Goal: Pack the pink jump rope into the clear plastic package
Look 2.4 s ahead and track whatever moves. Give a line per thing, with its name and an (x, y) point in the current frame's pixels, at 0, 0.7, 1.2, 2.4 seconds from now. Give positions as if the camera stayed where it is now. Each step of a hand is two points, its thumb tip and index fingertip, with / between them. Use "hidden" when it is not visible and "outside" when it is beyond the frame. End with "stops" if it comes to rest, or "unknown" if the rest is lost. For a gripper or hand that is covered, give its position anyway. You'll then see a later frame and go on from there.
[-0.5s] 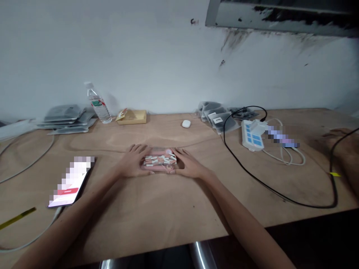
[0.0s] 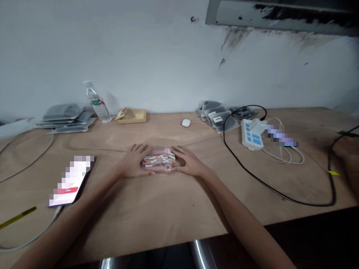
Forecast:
right hand: (171, 170)/(169, 150) (176, 156)/(173, 147) (174, 159)/(169, 151) (165, 171)/(165, 152)

